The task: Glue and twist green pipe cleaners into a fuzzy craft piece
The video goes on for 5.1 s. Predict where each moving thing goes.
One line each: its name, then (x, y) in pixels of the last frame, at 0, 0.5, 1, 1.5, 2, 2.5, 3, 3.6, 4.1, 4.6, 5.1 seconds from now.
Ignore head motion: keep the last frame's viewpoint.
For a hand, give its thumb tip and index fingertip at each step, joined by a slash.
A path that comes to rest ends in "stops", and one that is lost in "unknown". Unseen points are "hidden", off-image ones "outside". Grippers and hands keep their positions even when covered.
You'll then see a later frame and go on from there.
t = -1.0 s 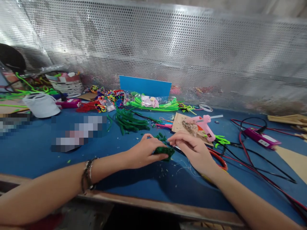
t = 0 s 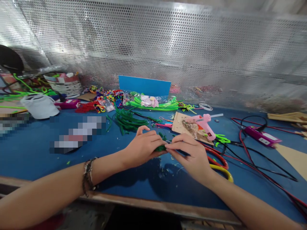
left hand: (167, 151)/(165, 147) (168, 151)/(166, 147) (168, 154)/(157, 154) (169, 152)/(160, 151) (168, 152)/(161, 150) (168, 153)/(157, 152) (168, 152)/(159, 150) (165, 147)/(166, 143) (166, 147)/(166, 143) (165, 145)/(166, 141) (165, 140)/(165, 144)
right hand: (169, 148)/(166, 149) (189, 130)/(186, 140) (167, 152)/(162, 152) (176, 140)/(172, 142) (169, 148)/(165, 149) (167, 150)/(165, 152) (179, 134)/(174, 137) (175, 138)/(176, 142) (172, 144)/(166, 143) (184, 132)/(177, 136) (178, 136)/(175, 138)

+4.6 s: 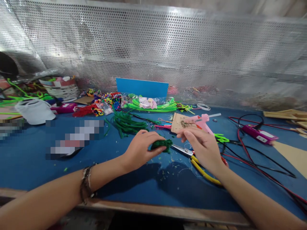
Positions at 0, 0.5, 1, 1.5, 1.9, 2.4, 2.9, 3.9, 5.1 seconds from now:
dark green woven pipe cleaner piece: (162, 145) (163, 148) (162, 140) (166, 146) (169, 159) (170, 165) (165, 167) (173, 153) (171, 168)
left hand: (165, 147)/(165, 143) (165, 142)/(164, 145) (160, 136)/(164, 135) (164, 140)/(168, 147) (172, 170)/(164, 170) (171, 175)/(166, 173) (174, 177)/(170, 173) (171, 156)/(159, 157) (169, 168)/(158, 165)
right hand: (183, 133)/(176, 138) (178, 138)/(175, 139) (172, 145)/(169, 133) (172, 147)/(169, 146) (164, 166)/(172, 161) (165, 173)/(172, 170) (165, 166)/(173, 171) (167, 158)/(173, 161) (166, 176)/(177, 171)

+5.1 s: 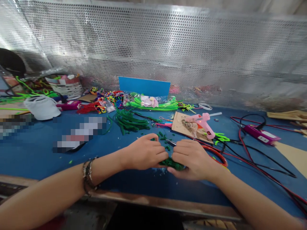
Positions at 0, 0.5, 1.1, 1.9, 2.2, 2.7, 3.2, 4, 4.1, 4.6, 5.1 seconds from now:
dark green woven pipe cleaner piece: (171, 164) (167, 164) (163, 162) (168, 148) (165, 144) (164, 147) (165, 151) (165, 146) (164, 144) (163, 148) (161, 154)
left hand: (169, 163)/(158, 160) (167, 161)/(158, 159) (165, 170)/(158, 164) (169, 149)/(162, 163) (167, 142)/(157, 154) (170, 147)/(174, 153) (167, 152)/(176, 154) (172, 154)/(172, 141) (170, 151)/(169, 140) (170, 158)/(168, 156) (174, 166)/(162, 177)
right hand: (165, 170)/(176, 167) (163, 172)/(174, 166) (163, 167)/(173, 169) (166, 151)/(167, 150) (163, 156)/(161, 135) (163, 159)/(162, 135) (164, 160)/(160, 142) (166, 157)/(165, 131) (167, 155)/(167, 129) (165, 156)/(169, 166) (163, 160)/(167, 167)

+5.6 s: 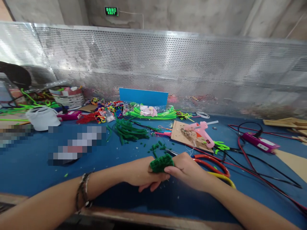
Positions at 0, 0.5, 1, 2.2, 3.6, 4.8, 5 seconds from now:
dark green woven pipe cleaner piece: (162, 164) (163, 155) (167, 170) (162, 148) (165, 158) (161, 165) (161, 167)
left hand: (170, 177)/(152, 191) (172, 166)/(159, 177) (173, 182)/(156, 193) (163, 143)/(162, 145) (169, 177)/(173, 146) (167, 175)/(164, 166) (167, 178)/(163, 169)
right hand: (164, 168)/(175, 178) (168, 168)/(172, 179) (165, 191)/(169, 193) (161, 176)/(162, 151) (163, 169)/(164, 157) (161, 177)/(157, 155) (163, 177)/(158, 161)

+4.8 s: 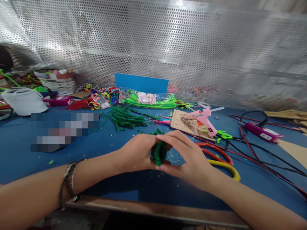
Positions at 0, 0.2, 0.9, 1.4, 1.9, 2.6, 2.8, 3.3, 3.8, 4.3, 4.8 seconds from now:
dark green woven pipe cleaner piece: (160, 152) (160, 155) (163, 155) (163, 159) (156, 135) (153, 138) (156, 143) (156, 149) (147, 129) (149, 130) (158, 142)
left hand: (166, 163)/(163, 154) (167, 167)/(162, 157) (162, 168)/(165, 155) (164, 167)/(165, 159) (164, 147)/(171, 141) (163, 150)/(164, 140) (167, 154)/(165, 149) (167, 164)/(169, 155) (158, 129)/(154, 132) (161, 137)/(159, 135) (164, 154)/(163, 145)
right hand: (159, 165)/(156, 141) (162, 165)/(157, 147) (158, 167)/(157, 146) (158, 168)/(161, 158) (175, 134)/(171, 131) (168, 142)/(169, 146) (169, 137)/(168, 140) (164, 155)/(158, 153) (166, 148)/(159, 149) (172, 138)/(168, 139) (173, 140)/(169, 140)

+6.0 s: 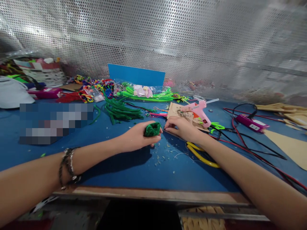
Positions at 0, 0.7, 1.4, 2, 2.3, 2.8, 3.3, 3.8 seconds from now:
right hand: (166, 129)/(166, 131) (171, 124)/(167, 126) (174, 125)/(167, 122) (171, 120)/(168, 121) (163, 131)/(159, 133) (160, 127)/(162, 125) (158, 139)/(155, 138) (159, 144)/(156, 140)

